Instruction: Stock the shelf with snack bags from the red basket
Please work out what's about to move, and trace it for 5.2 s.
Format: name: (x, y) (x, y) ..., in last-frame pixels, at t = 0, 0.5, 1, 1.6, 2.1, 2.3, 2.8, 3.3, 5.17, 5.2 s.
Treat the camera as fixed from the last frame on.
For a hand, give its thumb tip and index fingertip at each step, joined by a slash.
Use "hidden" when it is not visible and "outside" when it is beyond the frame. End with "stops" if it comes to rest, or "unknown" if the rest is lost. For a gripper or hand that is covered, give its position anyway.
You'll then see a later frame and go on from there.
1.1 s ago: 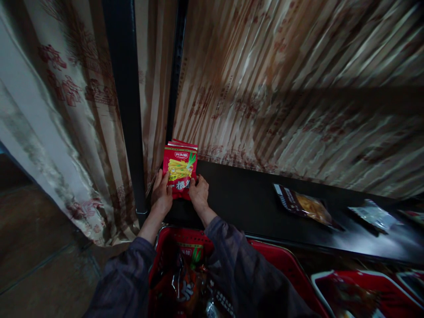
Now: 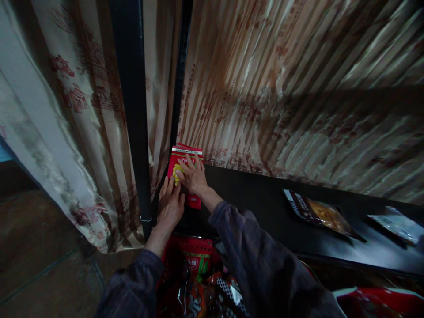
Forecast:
left hand: (181, 195)/(181, 181) (183, 192)/(178, 180) (184, 193)/(179, 181) (183, 195)/(177, 181) (183, 195)/(176, 181) (184, 195)/(176, 181) (179, 202)/(183, 192) (197, 294)/(201, 271) unknown

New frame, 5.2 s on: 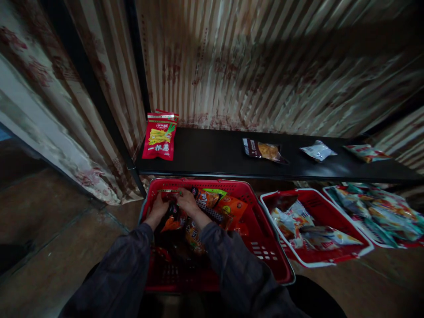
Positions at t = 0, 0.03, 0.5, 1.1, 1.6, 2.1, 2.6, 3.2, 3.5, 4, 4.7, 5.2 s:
red snack bag with yellow sticks picture: hidden hidden (174, 198) (186, 192) (208, 217) (205, 202) (202, 205) (205, 210) (205, 208) (206, 207) (214, 206) (204, 188)

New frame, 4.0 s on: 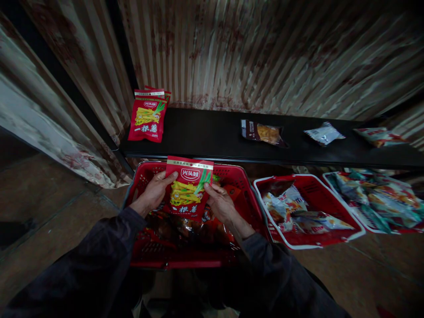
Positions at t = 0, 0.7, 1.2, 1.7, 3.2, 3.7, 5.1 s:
red snack bag with yellow sticks picture: (187, 189) (197, 189) (187, 170) (192, 165) (190, 167) (191, 165) (194, 195)
left hand: (181, 174)/(182, 172) (187, 193)/(190, 191) (178, 180)/(182, 176) (184, 190)/(184, 181) (180, 183)/(176, 182) (176, 178)/(169, 173) (187, 199)/(192, 198)
right hand: (205, 184)/(201, 183) (213, 178)/(211, 177) (205, 190)/(202, 183) (202, 192)/(202, 184) (204, 191)/(203, 182) (209, 187)/(206, 181) (217, 179)/(210, 178)

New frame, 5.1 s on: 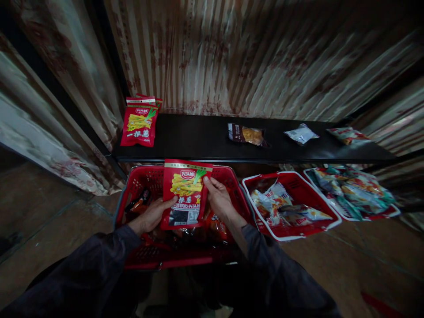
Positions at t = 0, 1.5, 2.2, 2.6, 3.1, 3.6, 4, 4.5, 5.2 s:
red snack bag with yellow sticks picture: (185, 194) (177, 185) (180, 169) (182, 167) (182, 167) (185, 167) (184, 169) (180, 164) (197, 163)
left hand: (179, 198)/(185, 198) (165, 179)/(168, 178) (171, 185)/(173, 183) (173, 185)/(175, 183) (173, 185)/(176, 184) (174, 187)/(176, 185) (174, 187)/(176, 186) (174, 186)/(178, 183) (184, 208)/(191, 193)
right hand: (206, 178)/(200, 178) (195, 188)/(191, 191) (195, 188)/(193, 185) (201, 183)/(199, 184) (201, 183)/(199, 186) (202, 183)/(199, 185) (201, 184)/(204, 179) (200, 187)/(195, 178) (195, 190)/(191, 184)

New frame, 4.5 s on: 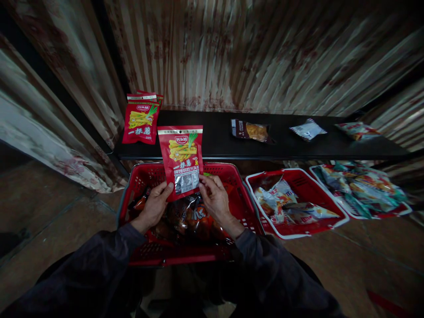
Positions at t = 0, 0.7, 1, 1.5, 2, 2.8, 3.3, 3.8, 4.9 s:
red snack bag with yellow sticks picture: (182, 162) (199, 160) (195, 165) (187, 168) (188, 168) (186, 168) (185, 169) (182, 171) (180, 184)
left hand: (175, 184)/(180, 181) (186, 206)/(194, 191) (175, 186)/(173, 177) (177, 188)/(172, 188) (177, 188)/(175, 187) (178, 189)/(175, 185) (174, 187)/(171, 184) (165, 176)/(164, 180) (167, 178)/(169, 175)
right hand: (202, 185)/(197, 176) (198, 188)/(193, 182) (201, 184)/(198, 182) (197, 186)/(195, 184) (199, 184)/(197, 182) (196, 189)/(195, 183) (201, 186)/(196, 182) (198, 189)/(193, 186) (200, 186)/(195, 186)

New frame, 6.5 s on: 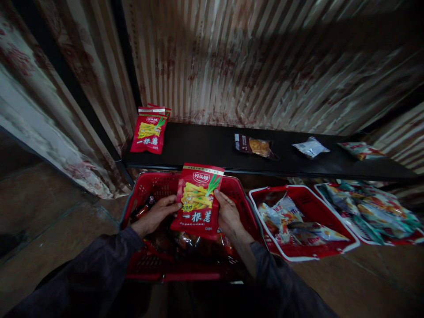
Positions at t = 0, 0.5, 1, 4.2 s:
red snack bag with yellow sticks picture: (197, 200) (200, 194) (192, 181) (147, 134)
left hand: (183, 205)/(186, 203) (184, 210)/(179, 208) (177, 196)/(172, 197) (144, 159)/(138, 147)
right hand: (215, 190)/(213, 191) (218, 188)/(215, 188) (201, 204)/(200, 192) (155, 151)/(161, 143)

